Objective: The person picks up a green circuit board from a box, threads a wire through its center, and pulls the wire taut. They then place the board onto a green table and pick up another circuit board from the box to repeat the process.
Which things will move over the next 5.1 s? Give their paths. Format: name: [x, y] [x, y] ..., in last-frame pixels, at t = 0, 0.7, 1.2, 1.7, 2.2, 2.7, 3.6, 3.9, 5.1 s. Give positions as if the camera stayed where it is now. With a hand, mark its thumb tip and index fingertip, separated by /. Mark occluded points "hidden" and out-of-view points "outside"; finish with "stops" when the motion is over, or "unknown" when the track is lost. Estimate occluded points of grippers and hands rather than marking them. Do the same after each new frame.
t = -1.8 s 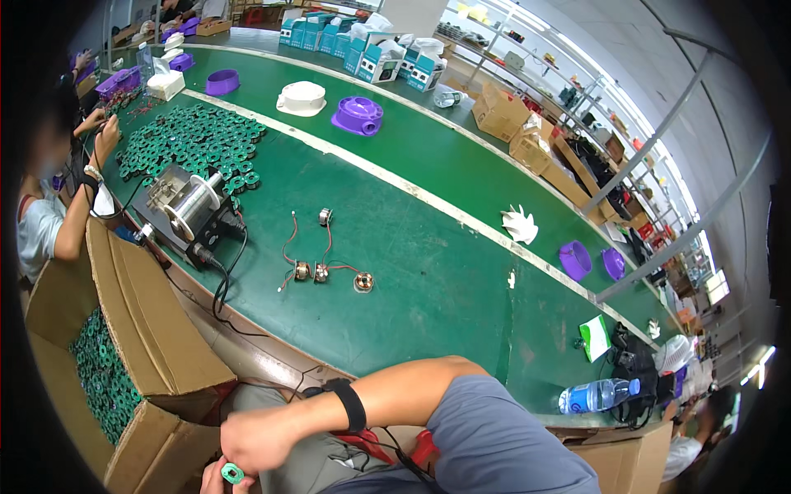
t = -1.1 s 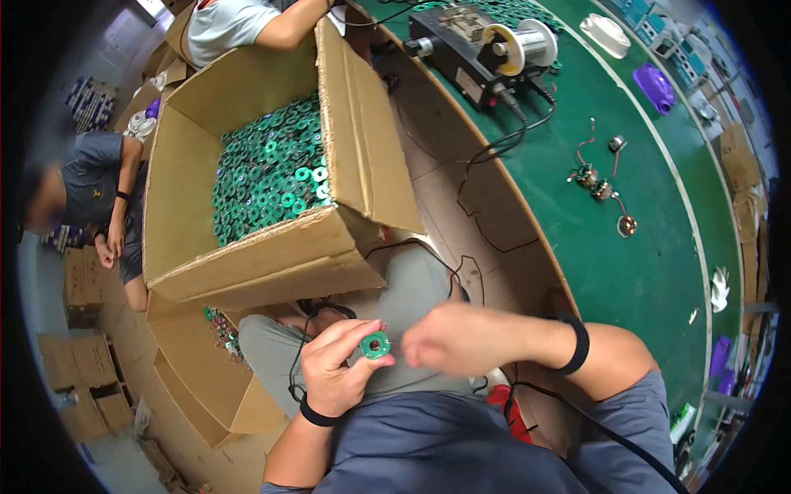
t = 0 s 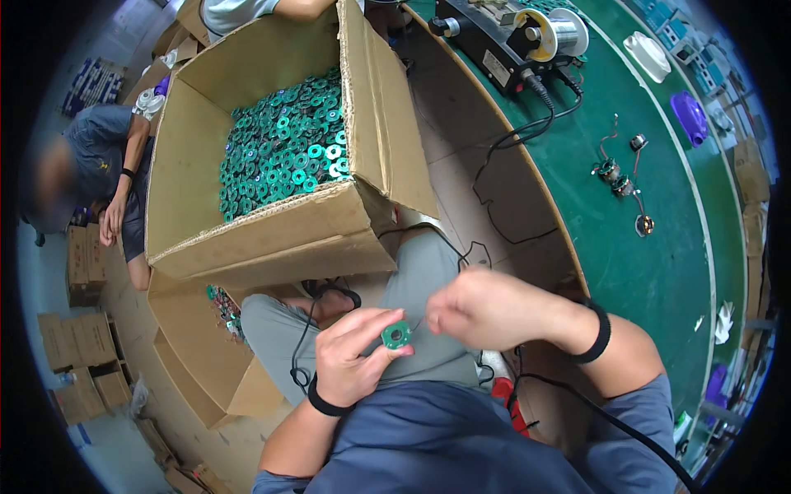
round green circuit board with coil: [395, 335] [398, 338] [402, 341] [404, 340] [407, 335] [408, 330] [313, 382] [290, 409] [275, 69]
thin red and black wire: [419, 325] [422, 328] [424, 331] [426, 325] [429, 319] [372, 345] [260, 386] [162, 406] hidden
left hand: [411, 348]/[402, 313] [413, 348]/[404, 314] [415, 353]/[408, 320] [416, 351]/[409, 318] [416, 348]/[412, 314] [417, 341]/[410, 306] [324, 400]/[315, 367] [302, 423]/[287, 395] [278, 71]/[270, 66]
right hand: [440, 324]/[436, 334] [440, 330]/[437, 338] [445, 328]/[450, 334] [446, 338]/[455, 342] [448, 340]/[454, 343] [457, 319]/[466, 323] [264, 396]/[269, 389] [162, 415]/[160, 390] [561, 238]/[569, 192]

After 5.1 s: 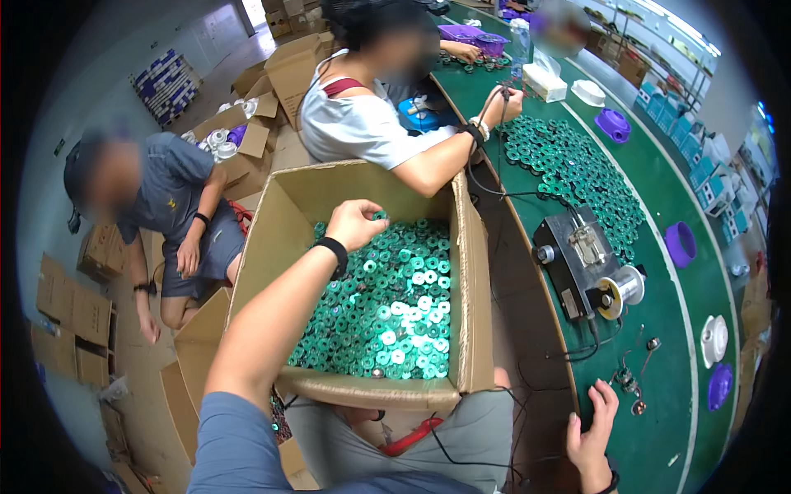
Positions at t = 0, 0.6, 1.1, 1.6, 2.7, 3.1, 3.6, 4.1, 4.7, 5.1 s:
round green circuit board with coil: [639, 408] [639, 408] [639, 408] [657, 409] [415, 463] [401, 458] [382, 457] [383, 465] [378, 471] [383, 475]
thin red and black wire: [639, 389] [639, 389] [639, 389] [660, 374] [492, 453] [418, 464] [400, 468] [405, 469] [391, 485] hidden
left hand: [383, 225]/[374, 212] [375, 231]/[361, 225] [234, 200]/[251, 179] [378, 464]/[388, 438] [419, 476]/[423, 452] [410, 475]/[412, 455] [388, 473]/[387, 451] [390, 480]/[388, 459] [384, 485]/[381, 465] [384, 487]/[382, 469]
right hand: [576, 418]/[590, 392] [582, 418]/[595, 394] [640, 434]/[657, 413] [649, 415]/[650, 403] [431, 482]/[437, 484] [427, 475]/[432, 472] [411, 479]/[416, 477] [419, 481]/[420, 482] [403, 493]/outside [406, 487]/[408, 488]

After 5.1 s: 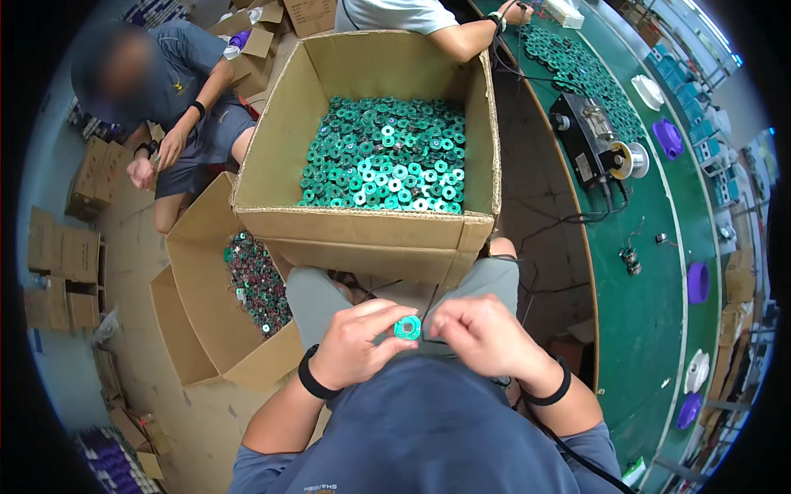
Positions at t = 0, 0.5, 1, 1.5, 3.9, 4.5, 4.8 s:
round green circuit board with coil: [408, 327] [407, 327] [401, 326] [402, 334] [316, 344] [314, 389] [296, 379]
thin red and black wire: hidden hidden hidden [424, 333] [365, 342] hidden hidden
left hand: [411, 341]/[411, 313] [411, 343]/[409, 311] [409, 340]/[408, 310] [408, 348]/[409, 316] [328, 355]/[319, 330] [325, 397]/[314, 377] [308, 388]/[291, 361]
right hand: [439, 334]/[440, 339] [432, 342]/[440, 348] [438, 337]/[436, 344] [443, 337]/[437, 349] [378, 347]/[379, 347] [182, 359]/[159, 324] [291, 380]/[277, 350]

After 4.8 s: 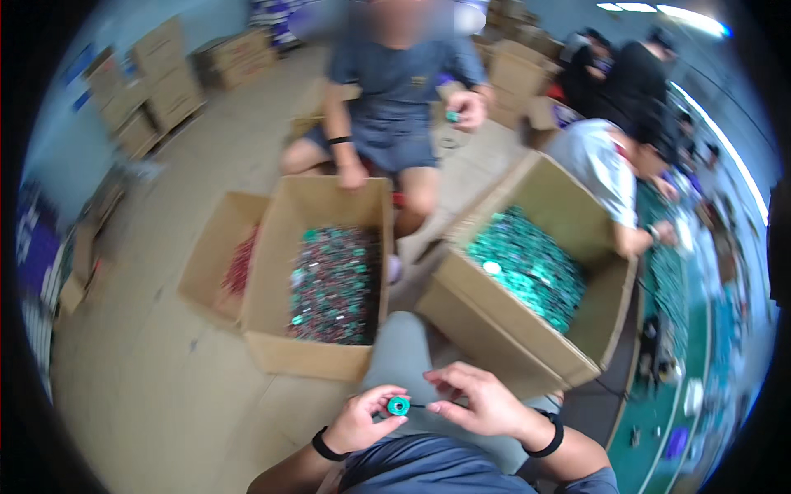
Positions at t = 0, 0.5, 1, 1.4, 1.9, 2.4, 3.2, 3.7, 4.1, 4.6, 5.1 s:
round green circuit board with coil: [398, 406] [572, 356] hidden hidden hidden hidden hidden hidden hidden hidden hidden
round green circuit board with coil: [635, 440] [635, 440] [635, 440] [635, 440] [635, 440] [635, 440] [634, 446] [647, 461] [557, 419] [527, 433] [523, 433]
left hand: [404, 419]/[404, 389] [564, 376]/[586, 326] [545, 313]/[545, 271] [548, 315]/[548, 278] [549, 313]/[554, 283] [528, 305]/[531, 268] [519, 410]/[535, 390] [550, 444]/[563, 431] [551, 427]/[555, 414] [518, 441]/[529, 428] [517, 444]/[521, 430]
right hand: [433, 411]/[431, 380] [571, 362]/[573, 334] [541, 316]/[548, 315] [530, 291]/[540, 293] [468, 291]/[472, 287] [543, 280]/[546, 270] [627, 444]/[634, 445] [640, 460]/[650, 456] [547, 439]/[571, 418] [534, 446]/[539, 439] [543, 442]/[539, 434]

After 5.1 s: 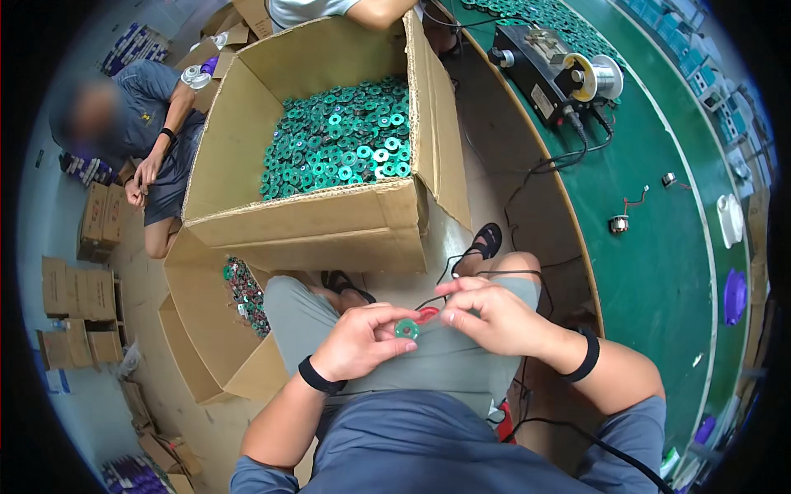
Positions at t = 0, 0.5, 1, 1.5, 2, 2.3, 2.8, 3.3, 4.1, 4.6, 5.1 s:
round green circuit board with coil: [407, 330] [414, 318] [409, 319] [412, 328] [406, 329] [397, 319] [410, 318] [420, 324] [425, 319] [426, 329] [415, 334]
left hand: [413, 347]/[411, 323] [423, 342]/[421, 308] [415, 333]/[413, 304] [417, 342]/[415, 311] [413, 343]/[413, 312] [407, 334]/[405, 301] [419, 336]/[414, 299] [430, 340]/[428, 308] [327, 283]/[382, 277] [302, 281]/[354, 268] [418, 361]/[427, 312]
right hand: [445, 326]/[438, 315] [434, 334]/[441, 335] [436, 322]/[435, 318] [442, 325]/[443, 331] [436, 336]/[434, 349] [436, 327]/[431, 338] [445, 321]/[441, 341] [449, 314]/[442, 330] [438, 334]/[437, 347] [442, 338]/[444, 353] [437, 343]/[438, 356]

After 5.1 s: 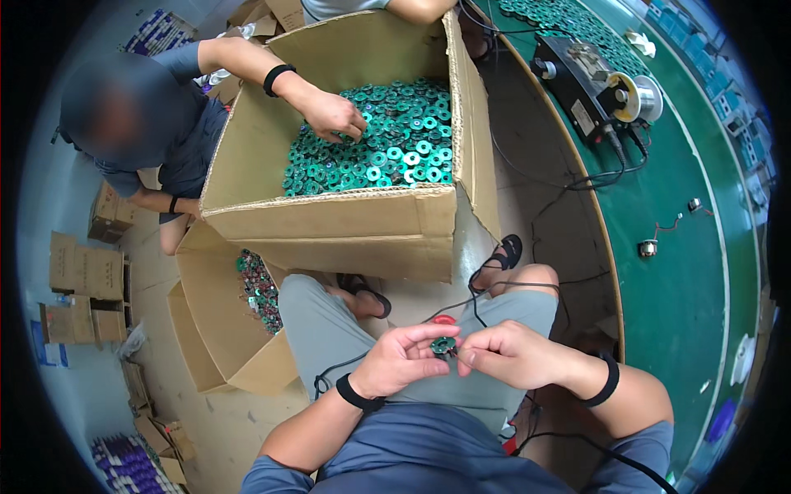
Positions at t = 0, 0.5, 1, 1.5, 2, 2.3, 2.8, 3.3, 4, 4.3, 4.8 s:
round green circuit board with coil: [442, 347] [429, 338] [436, 342] [424, 340] [434, 348] [424, 341] [448, 339] [454, 338] [455, 345] stops
left hand: [442, 374]/[455, 324] [433, 359]/[442, 324] [444, 359]/[443, 327] [438, 355]/[434, 325] [444, 362]/[442, 333] [440, 355]/[436, 325] [452, 349]/[451, 320] [459, 357]/[458, 324] [459, 360]/[459, 330] stops
right hand: [464, 358]/[463, 371] [470, 347]/[465, 357] [473, 350]/[462, 360] [469, 358]/[460, 364] [476, 343]/[466, 347] [465, 364]/[460, 371] [486, 343]/[478, 356] [490, 344]/[483, 357] [494, 334]/[489, 346] [489, 352]/[485, 360] [498, 343]/[497, 347]

